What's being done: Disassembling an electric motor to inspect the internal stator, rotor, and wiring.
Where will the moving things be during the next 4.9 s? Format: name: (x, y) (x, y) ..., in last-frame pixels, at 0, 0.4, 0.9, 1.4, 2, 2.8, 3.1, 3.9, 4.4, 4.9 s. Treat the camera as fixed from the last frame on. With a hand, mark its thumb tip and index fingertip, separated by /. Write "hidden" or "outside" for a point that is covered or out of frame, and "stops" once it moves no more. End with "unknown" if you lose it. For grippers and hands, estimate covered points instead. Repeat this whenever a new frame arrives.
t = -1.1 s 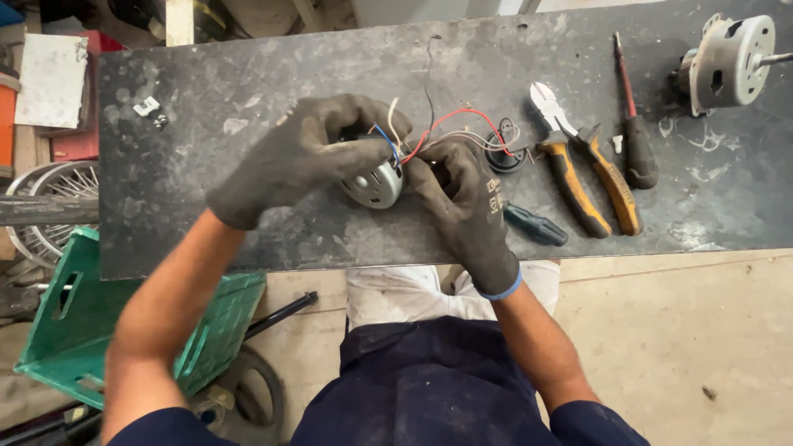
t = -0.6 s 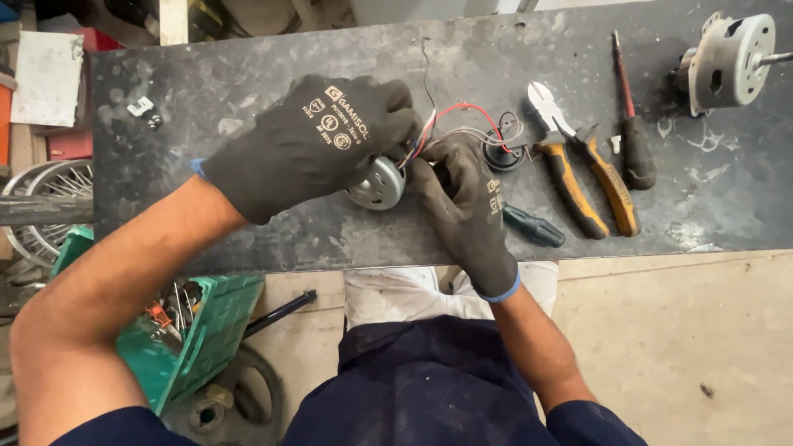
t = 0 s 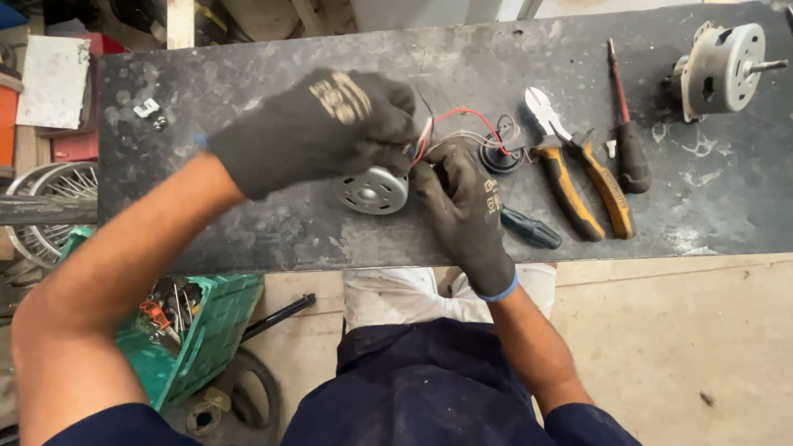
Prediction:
small silver electric motor with wires: (375, 186) (378, 193) (377, 207) (380, 212) (389, 208) (380, 200) (381, 201) (393, 205) (392, 213) (390, 212)
black cylindrical capacitor: (501, 155) (501, 155) (458, 161) (452, 154) (400, 142) (330, 94) (330, 94) (387, 112) (417, 140) (408, 131)
left hand: (401, 162)/(392, 151) (394, 170)/(375, 154) (387, 201)/(375, 174) (375, 196)/(354, 193) (369, 188)/(353, 179) (349, 171)/(363, 170) (348, 174)/(358, 177) (374, 196)/(369, 183) (360, 193)/(374, 187) (356, 195)/(369, 188)
right hand: (422, 162)/(425, 170) (399, 165)/(405, 164) (388, 206)/(376, 190) (367, 242)/(377, 186) (362, 231)/(370, 169) (370, 214)/(386, 170) (369, 213)/(388, 172) (381, 229)/(410, 184) (365, 229)/(409, 199) (366, 227)/(409, 198)

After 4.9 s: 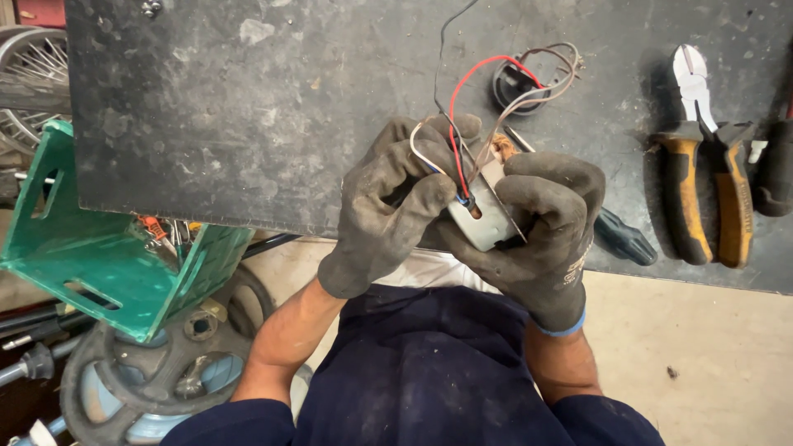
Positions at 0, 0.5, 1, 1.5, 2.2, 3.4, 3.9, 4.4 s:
small silver electric motor with wires: (481, 207) (481, 208) (485, 205) (485, 205) (485, 207) (502, 213) (512, 204) (521, 212)
black cylindrical capacitor: (520, 87) (531, 99) (541, 103) stops
left hand: (448, 183)/(462, 170) (450, 184)/(452, 178) (440, 193)/(435, 192) (459, 238)/(446, 228) (501, 257)/(491, 250) (486, 212)/(469, 178) (480, 230)/(486, 207) (486, 207)/(484, 179)
right hand: (433, 209)/(511, 190) (436, 208)/(510, 191) (437, 210)/(516, 191) (441, 225)/(518, 190) (472, 223)/(522, 201) (454, 214)/(532, 201) (475, 217)/(547, 190) (481, 208)/(549, 191)

